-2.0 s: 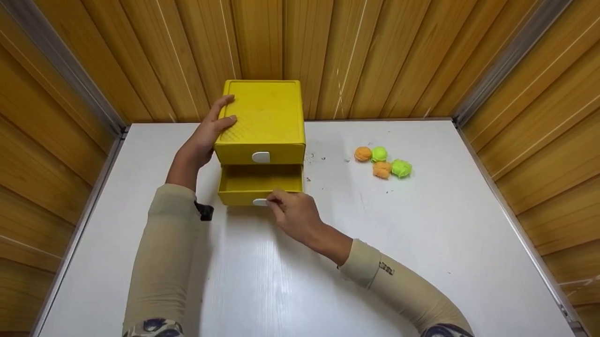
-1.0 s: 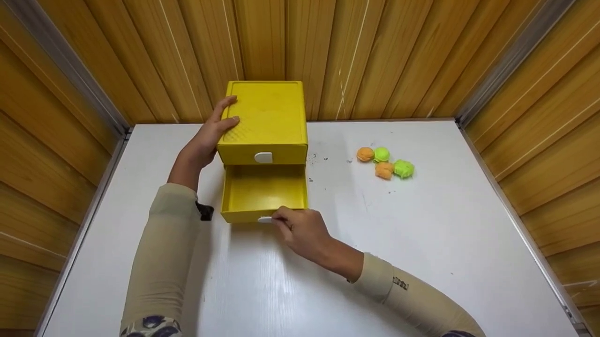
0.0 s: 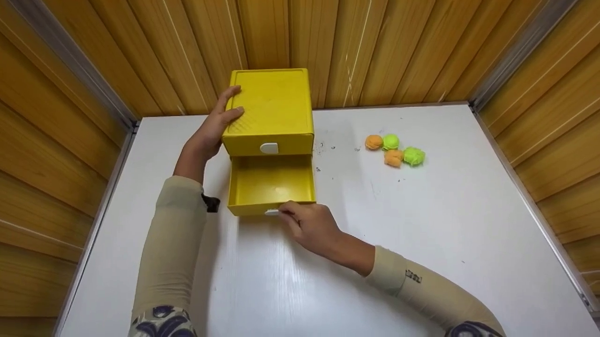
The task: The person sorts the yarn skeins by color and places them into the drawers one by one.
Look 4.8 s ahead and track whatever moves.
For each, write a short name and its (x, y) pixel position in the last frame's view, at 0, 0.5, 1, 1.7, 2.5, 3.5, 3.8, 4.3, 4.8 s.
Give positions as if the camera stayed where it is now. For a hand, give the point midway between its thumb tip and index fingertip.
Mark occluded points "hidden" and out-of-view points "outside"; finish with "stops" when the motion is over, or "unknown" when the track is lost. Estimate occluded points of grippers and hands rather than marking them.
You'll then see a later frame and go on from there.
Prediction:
right hand: (284, 218) (282, 220) (283, 221) (302, 207) (345, 178) (397, 157) stops

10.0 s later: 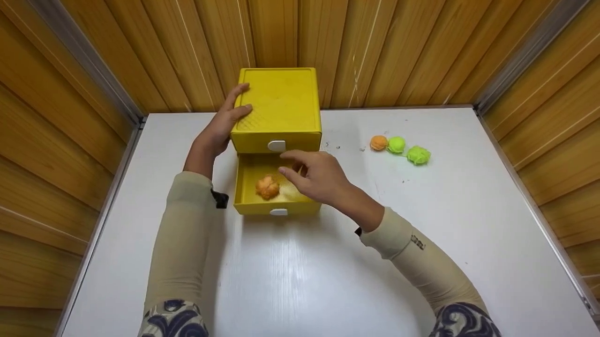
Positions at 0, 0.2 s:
right hand: (285, 169) (301, 164)

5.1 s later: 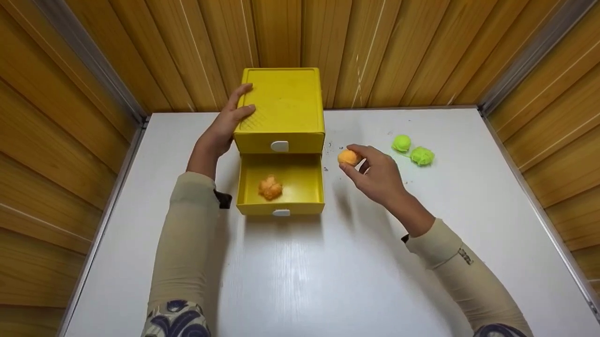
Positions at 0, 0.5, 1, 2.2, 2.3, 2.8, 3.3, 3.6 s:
orange yarn skein: (349, 158) (327, 168) (301, 178) (297, 188) stops
right hand: (349, 160) (329, 171) (303, 183) (304, 195) (301, 193) (299, 184) (305, 187) (301, 208)

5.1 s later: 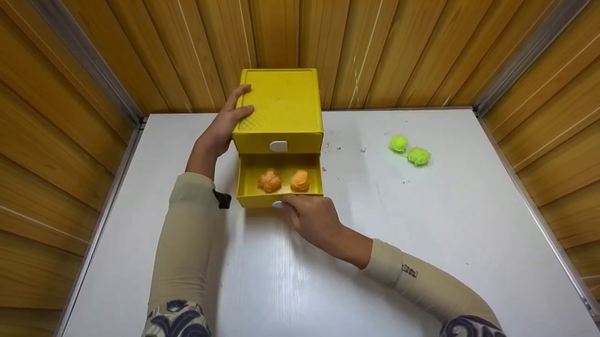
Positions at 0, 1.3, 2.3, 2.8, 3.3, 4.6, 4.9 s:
yellow plastic drawer with white handle: (279, 182) (279, 164) stops
right hand: (286, 207) (289, 168) (294, 187) (293, 188) (290, 185) stops

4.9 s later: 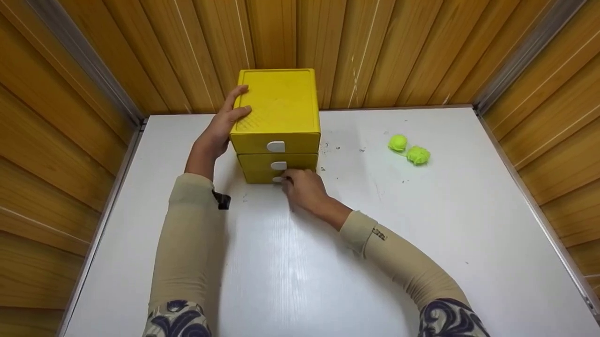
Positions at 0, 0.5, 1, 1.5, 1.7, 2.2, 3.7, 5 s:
yellow plastic drawer with white handle: (277, 177) (279, 177) (279, 177) (279, 178) (279, 177) (280, 178) (282, 203) (279, 207)
right hand: (287, 182) (288, 182) (287, 184) (289, 183) (288, 184) (288, 184) (293, 232) (289, 247)

